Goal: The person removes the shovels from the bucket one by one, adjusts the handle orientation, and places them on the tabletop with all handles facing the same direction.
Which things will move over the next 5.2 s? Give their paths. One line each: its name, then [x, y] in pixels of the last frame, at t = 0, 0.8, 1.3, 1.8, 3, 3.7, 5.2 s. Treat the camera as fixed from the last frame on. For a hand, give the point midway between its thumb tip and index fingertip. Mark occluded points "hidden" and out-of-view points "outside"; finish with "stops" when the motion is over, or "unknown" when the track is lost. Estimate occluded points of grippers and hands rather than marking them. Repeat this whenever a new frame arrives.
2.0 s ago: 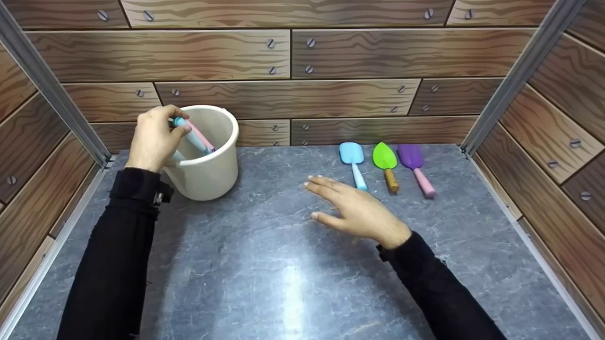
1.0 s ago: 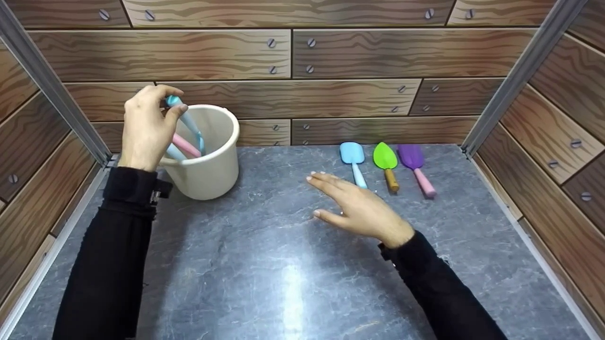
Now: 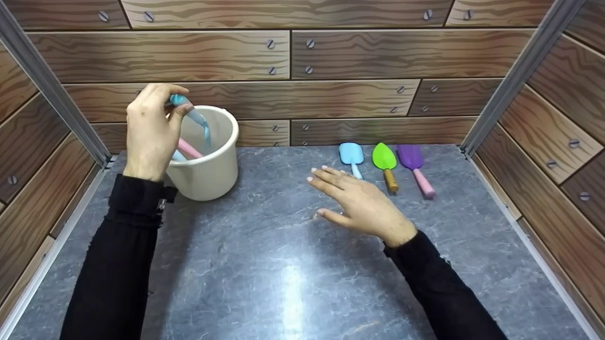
light blue toy shovel: [197, 116] [206, 114] [214, 115] [225, 115] [264, 144] [279, 164] [310, 199]
left hand: [203, 105] [215, 109] [224, 119] [236, 127] [265, 157] [282, 180] [310, 215]

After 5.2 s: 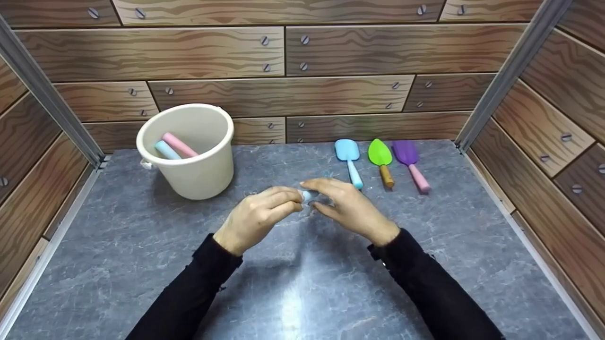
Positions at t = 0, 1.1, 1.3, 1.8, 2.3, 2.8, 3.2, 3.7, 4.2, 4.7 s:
light blue toy shovel: [307, 196] [314, 175] [318, 170] [326, 159] [327, 153] [326, 146] [328, 149] [314, 167] stops
left hand: [307, 212] [307, 197] [306, 197] [308, 202] [310, 207] [310, 209] stops
right hand: [316, 199] [326, 183] [329, 177] [330, 167] [329, 163] [326, 157] [323, 158] [321, 173] [319, 195] [323, 193]

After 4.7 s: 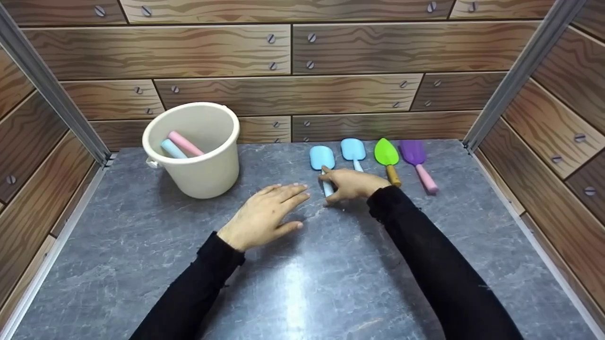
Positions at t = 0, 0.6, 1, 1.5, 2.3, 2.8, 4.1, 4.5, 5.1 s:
left hand: [314, 213] [312, 212] [307, 205] [294, 192] [278, 178] [268, 171] [227, 140] [218, 142] [210, 149]
right hand: [329, 193] [327, 179] [328, 177] [330, 180] [327, 185] [324, 191] [314, 199] [311, 202] [307, 207]

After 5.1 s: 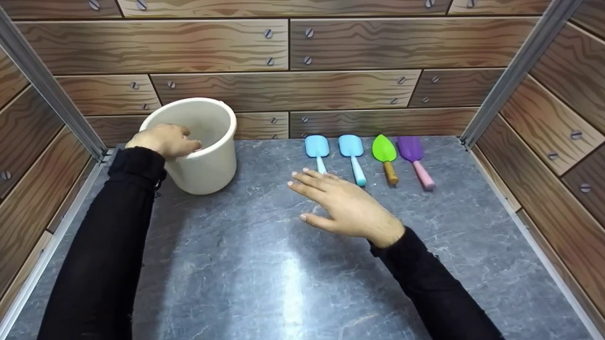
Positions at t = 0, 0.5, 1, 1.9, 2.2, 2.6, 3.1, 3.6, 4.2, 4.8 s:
purple toy shovel with pink handle: hidden [199, 149] [192, 147] [193, 140] [194, 139] [196, 136] [195, 129] [193, 119] [193, 114] [193, 106]
left hand: [207, 145] [205, 145] [198, 142] [197, 137] [201, 137] [202, 130] [196, 118] [189, 108] [187, 105] [187, 100]

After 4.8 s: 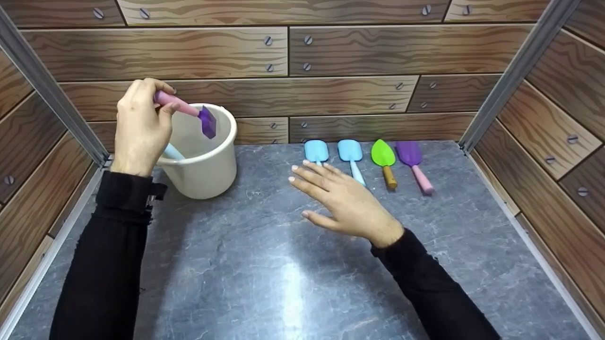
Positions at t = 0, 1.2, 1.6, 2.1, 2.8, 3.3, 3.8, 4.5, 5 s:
purple toy shovel with pink handle: [194, 111] [222, 112] [236, 117] [255, 128] [271, 148] [280, 157] [284, 164] [289, 165] [278, 167]
left hand: [188, 106] [222, 116] [238, 123] [260, 137] [276, 156] [282, 167] [286, 175] [296, 181] [290, 188]
right hand: [306, 200] [307, 194] [309, 193] [315, 193] [323, 198] [325, 202] [327, 204] unknown

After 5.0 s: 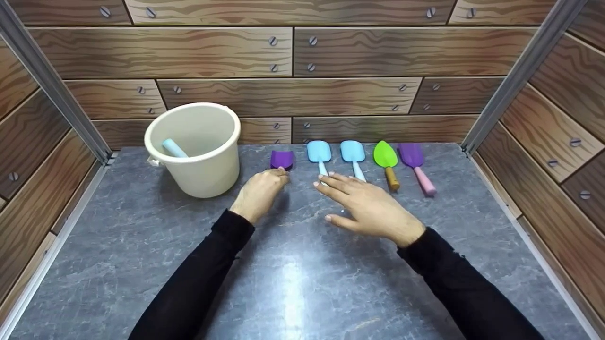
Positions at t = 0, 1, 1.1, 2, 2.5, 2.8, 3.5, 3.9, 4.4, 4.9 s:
left hand: [293, 188] [292, 196] [294, 196] [284, 155] [253, 138] [233, 135] [199, 142] [200, 150] stops

